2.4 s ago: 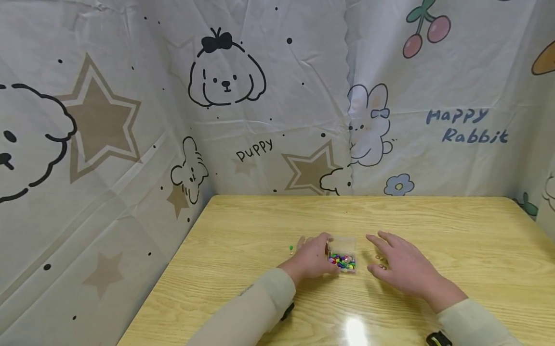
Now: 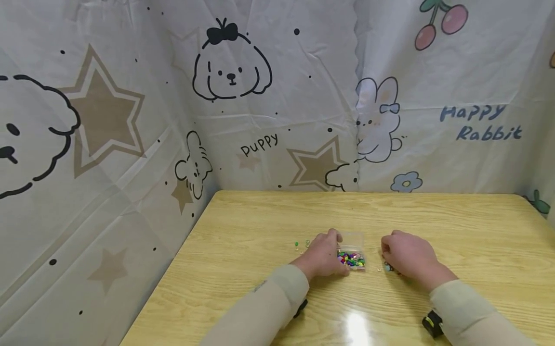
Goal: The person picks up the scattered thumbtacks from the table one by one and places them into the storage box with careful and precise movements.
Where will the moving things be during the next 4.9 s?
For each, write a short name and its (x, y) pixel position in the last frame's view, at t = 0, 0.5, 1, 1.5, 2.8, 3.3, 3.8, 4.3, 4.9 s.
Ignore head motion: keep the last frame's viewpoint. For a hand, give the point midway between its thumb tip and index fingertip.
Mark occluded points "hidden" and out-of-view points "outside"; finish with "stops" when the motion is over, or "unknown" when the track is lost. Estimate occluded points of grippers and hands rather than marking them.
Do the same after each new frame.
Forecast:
small thumbtack: (384, 254) (382, 254) (371, 256) (364, 256) (358, 258) hidden hidden hidden hidden
right hand: (377, 250) (374, 251) (363, 253) (356, 253) (351, 254) (359, 245) (374, 247) (380, 250) (381, 250)

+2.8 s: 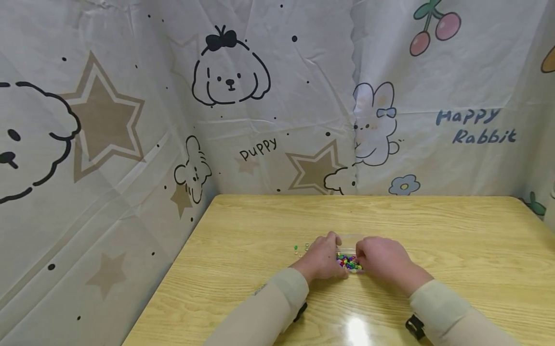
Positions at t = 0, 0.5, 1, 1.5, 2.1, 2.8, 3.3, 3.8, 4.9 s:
small thumbtack: hidden hidden hidden hidden (386, 256) (380, 254) (365, 258) (358, 261) (357, 261)
right hand: (350, 257) (358, 248) (372, 250) (379, 253) (380, 253) (374, 251) (360, 253) (352, 257) (348, 260)

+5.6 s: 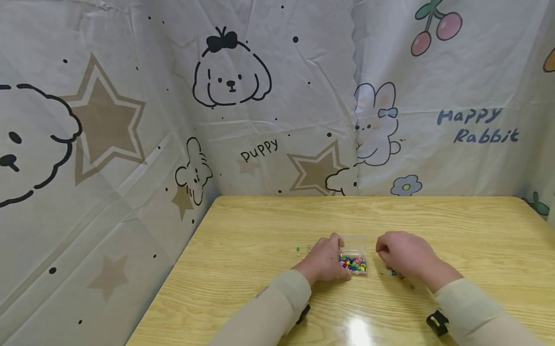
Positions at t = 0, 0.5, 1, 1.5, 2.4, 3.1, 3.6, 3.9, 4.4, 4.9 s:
small thumbtack: hidden hidden (396, 259) (394, 258) (370, 259) (360, 261) (360, 262) (360, 262) (360, 262) hidden
right hand: (369, 250) (381, 250) (390, 256) (388, 255) (364, 257) (352, 259) (352, 260) (351, 261) (351, 260) (358, 256)

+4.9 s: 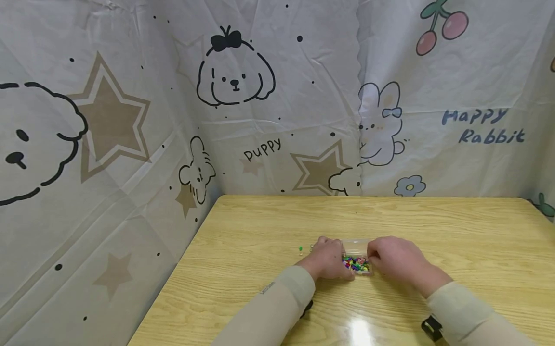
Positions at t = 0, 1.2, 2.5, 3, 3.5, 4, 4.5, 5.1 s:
yellow thumbtack: hidden (382, 272) (379, 268) (375, 264) (373, 262) (370, 262) (368, 262) (362, 263)
right hand: (361, 256) (376, 267) (372, 263) (368, 261) (364, 260) (362, 260) (360, 260) (355, 262)

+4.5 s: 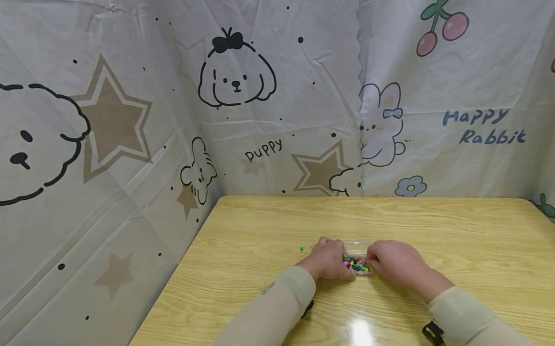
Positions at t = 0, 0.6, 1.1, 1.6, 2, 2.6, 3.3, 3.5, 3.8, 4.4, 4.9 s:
small thumbtack: hidden hidden hidden hidden hidden (392, 268) (391, 266) (391, 266) (390, 265) (383, 261) (375, 262)

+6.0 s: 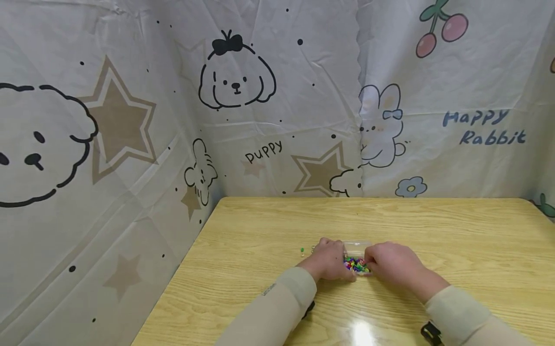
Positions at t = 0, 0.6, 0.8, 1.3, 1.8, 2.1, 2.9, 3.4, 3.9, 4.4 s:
small thumbtack: hidden hidden hidden hidden (397, 271) (397, 271) (397, 269) (395, 268) (387, 267) (379, 267)
right hand: (358, 262) (358, 262) (358, 261) (361, 259) (380, 257) unknown

